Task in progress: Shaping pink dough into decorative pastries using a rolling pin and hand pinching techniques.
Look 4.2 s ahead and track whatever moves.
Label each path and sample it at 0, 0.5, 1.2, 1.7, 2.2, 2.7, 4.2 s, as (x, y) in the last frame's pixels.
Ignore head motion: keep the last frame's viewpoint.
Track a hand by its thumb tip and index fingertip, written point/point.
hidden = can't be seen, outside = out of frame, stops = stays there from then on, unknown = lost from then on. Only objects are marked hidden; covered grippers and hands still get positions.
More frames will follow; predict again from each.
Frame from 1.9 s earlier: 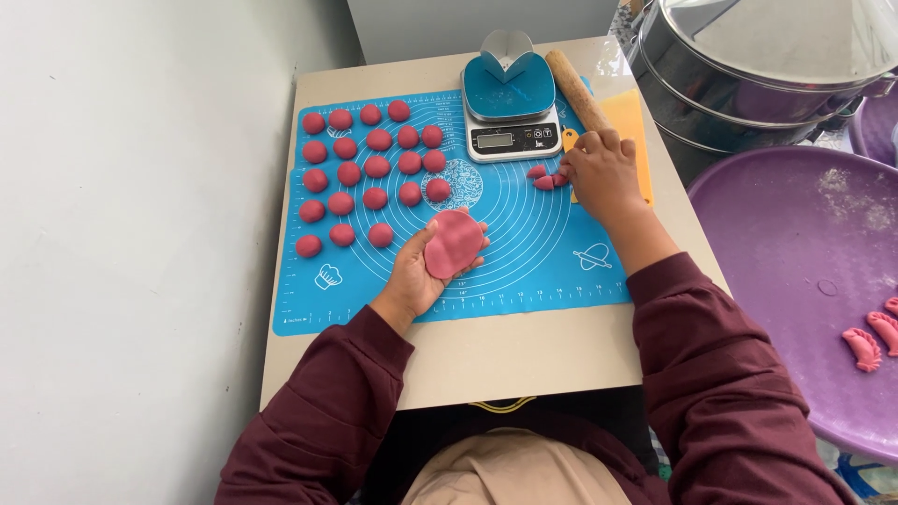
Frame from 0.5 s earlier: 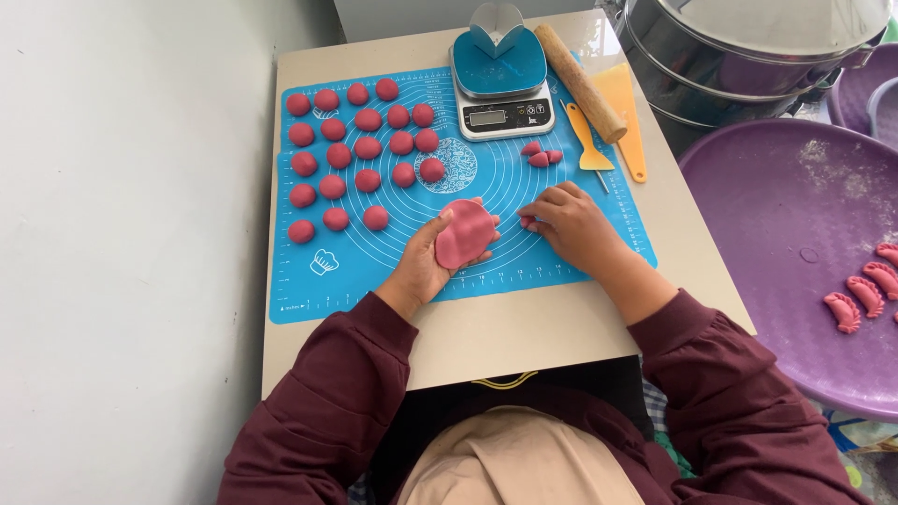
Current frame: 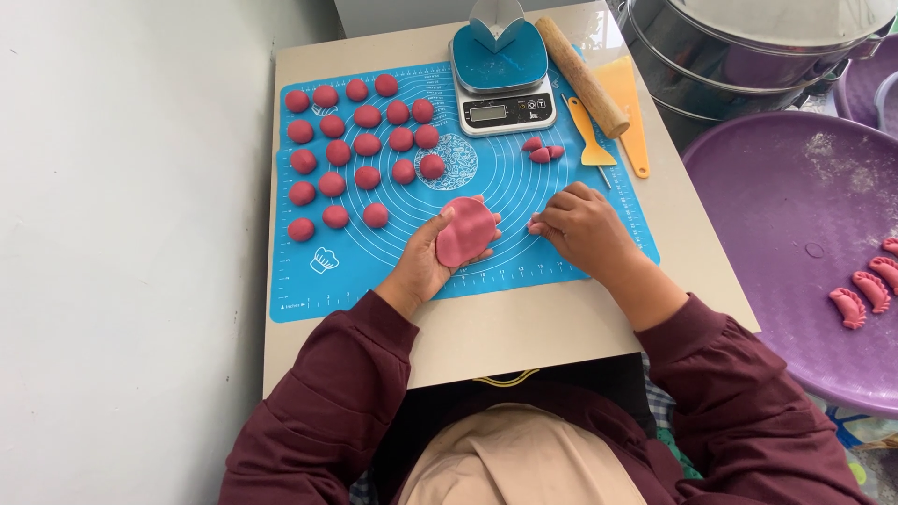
flat pink dough wrapper: (464, 232) (463, 231) (441, 219) (422, 209) (438, 217) (434, 215) (432, 212)
right hand: (523, 226)/(540, 225) (521, 163)/(517, 156) (513, 282)/(517, 222) (461, 210)/(471, 155) (570, 280)/(553, 273) (500, 165)/(489, 150) (575, 324)/(575, 267)

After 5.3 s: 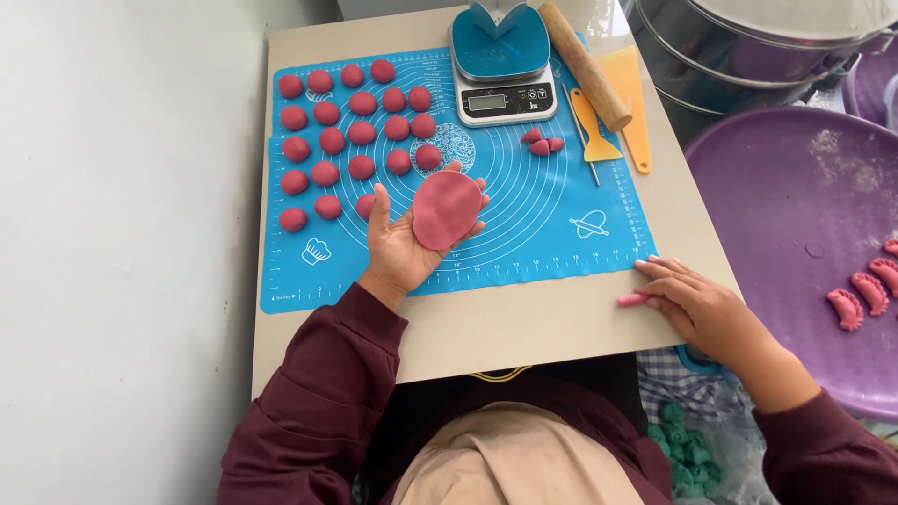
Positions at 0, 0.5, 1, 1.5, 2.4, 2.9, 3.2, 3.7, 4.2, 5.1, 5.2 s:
flat pink dough wrapper: (446, 209) (486, 181) (453, 178) (488, 196) (449, 166) (468, 187) (489, 203) (491, 201) (488, 195) (493, 193) (498, 192)
small pink dough piece: (633, 299) (588, 279) (548, 261) (513, 245) (507, 242) (498, 214) (498, 203) (498, 206) hidden hidden hidden
left hand: (376, 186)/(458, 167) (426, 157)/(491, 140) (397, 160)/(454, 137) (462, 176)/(498, 148) (420, 154)/(436, 144) (443, 158)/(469, 159) (473, 178)/(493, 177) (492, 198)/(491, 176) (491, 196)/(487, 169) (497, 195)/(505, 175) (493, 189)/(506, 174)
right hand: (654, 302)/(640, 291) (502, 166)/(498, 165) (485, 239)/(501, 224) (500, 181)/(505, 176) (505, 242)/(506, 235) (498, 220)/(493, 214) (493, 210)/(496, 198) (492, 200)/(503, 196) (493, 196)/(497, 192) (495, 188)/(499, 182) (499, 184)/(503, 176)

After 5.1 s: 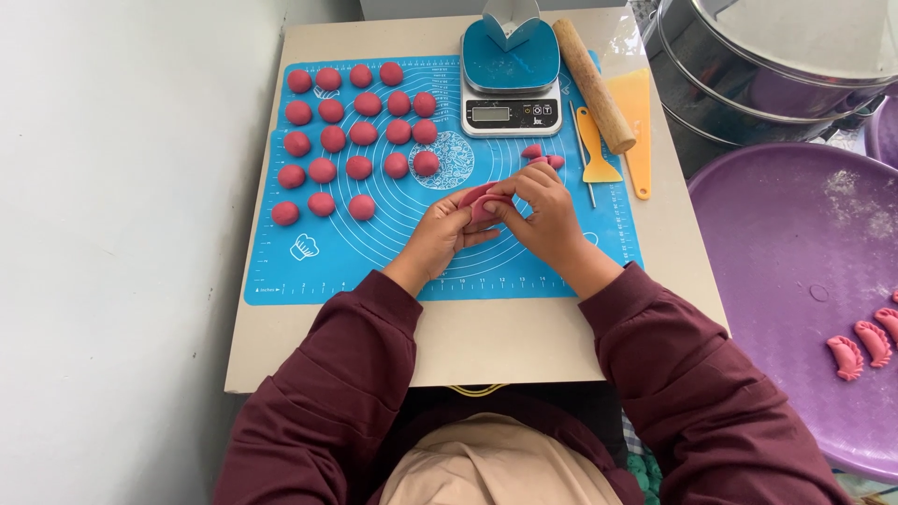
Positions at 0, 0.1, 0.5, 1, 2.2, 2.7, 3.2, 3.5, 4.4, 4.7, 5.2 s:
left hand: (485, 207)/(495, 188) (481, 201)/(496, 187) (498, 216)/(503, 189) (485, 205)/(500, 188) (499, 205)/(505, 208) (502, 208)/(504, 200) (499, 202)/(499, 187) (495, 201)/(496, 182) (483, 195)/(497, 193) stops
right hand: (484, 200)/(488, 194) (488, 197)/(492, 189) (489, 194)/(494, 189) (493, 190)/(492, 189) (508, 194)/(511, 182) (495, 194)/(499, 193) (494, 196)/(500, 187) (489, 200)/(492, 194) (495, 187)/(498, 188) (489, 195)/(497, 198) (489, 200)/(492, 200)

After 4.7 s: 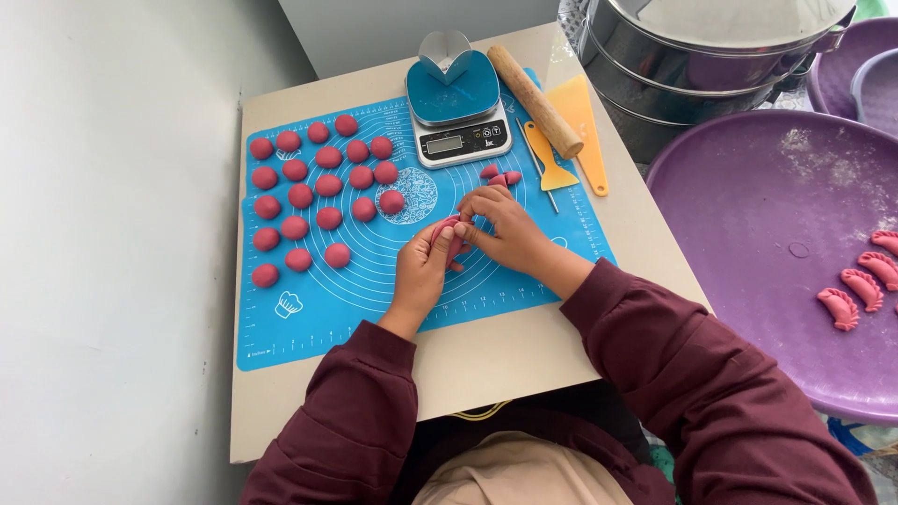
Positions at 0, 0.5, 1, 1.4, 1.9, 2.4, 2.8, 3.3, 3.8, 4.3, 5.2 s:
left hand: (448, 227)/(460, 218) (465, 235)/(464, 219) (457, 232)/(467, 224) (448, 228)/(460, 218) (445, 229)/(439, 206) (455, 244)/(432, 204) (447, 225)/(445, 217) (448, 228)/(445, 209) (450, 228)/(431, 206) (466, 238)/(461, 225) (480, 250)/(477, 240)
right hand: (454, 225)/(462, 227) (455, 229)/(458, 229) (458, 215)/(459, 217) (463, 200)/(457, 212) (461, 208)/(462, 221) (463, 208)/(458, 199) (460, 212)/(459, 216) (454, 222)/(454, 223) (459, 218)/(457, 221) (455, 220)/(460, 222) (455, 222)/(458, 229)

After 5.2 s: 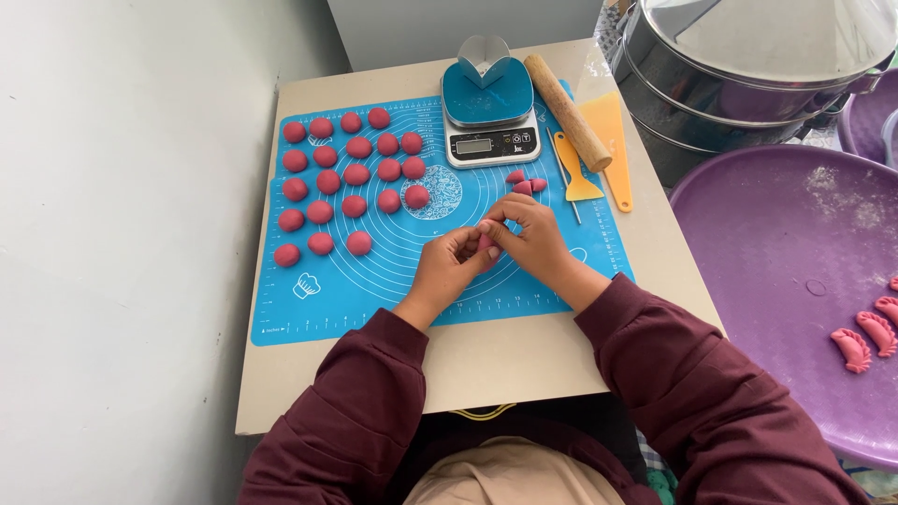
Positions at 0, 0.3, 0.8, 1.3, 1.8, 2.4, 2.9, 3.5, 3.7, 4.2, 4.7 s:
flat pink dough wrapper: (487, 243) (493, 241) (487, 240) (482, 235) (482, 234) (481, 236) (471, 223) (464, 216) (462, 213) (455, 209) (485, 241)
left hand: (500, 250)/(498, 240) (498, 250)/(497, 239) (491, 241)/(490, 230) (485, 233)/(484, 225) (486, 235)/(484, 222) (482, 230)/(485, 224) (461, 215)/(476, 217) (452, 210)/(468, 207) (448, 208)/(466, 203) (460, 219)/(447, 198) (489, 237)/(490, 221)
right hand: (479, 220)/(481, 227) (491, 203)/(478, 211) (485, 212)/(485, 211) (485, 212)/(491, 222) (489, 208)/(493, 222) (498, 201)/(488, 212) (491, 202)/(488, 222) (480, 219)/(489, 230) (483, 215)/(484, 225) (472, 226)/(482, 237) (481, 216)/(482, 214)

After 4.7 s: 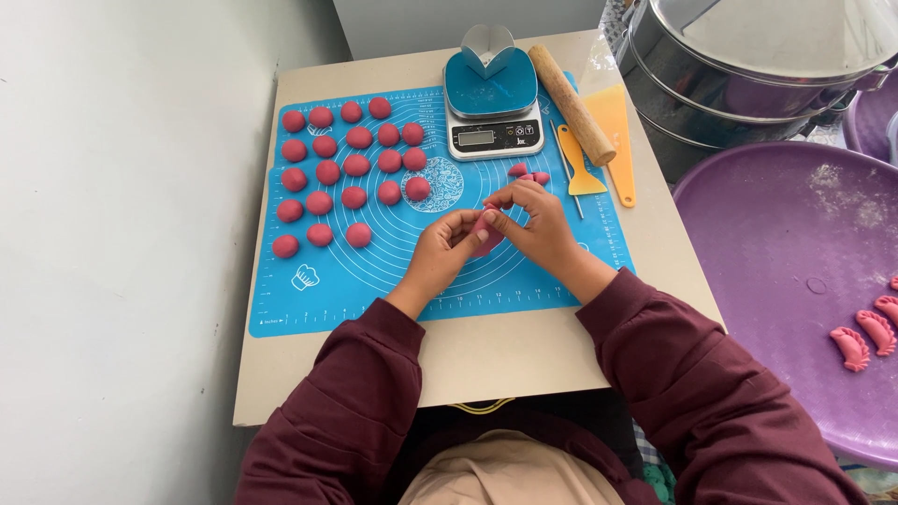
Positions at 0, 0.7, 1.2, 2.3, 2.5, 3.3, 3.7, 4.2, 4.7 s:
right hand: (483, 209)/(484, 206) (487, 204)/(487, 210) (499, 191)/(485, 200) (488, 199)/(486, 210) stops

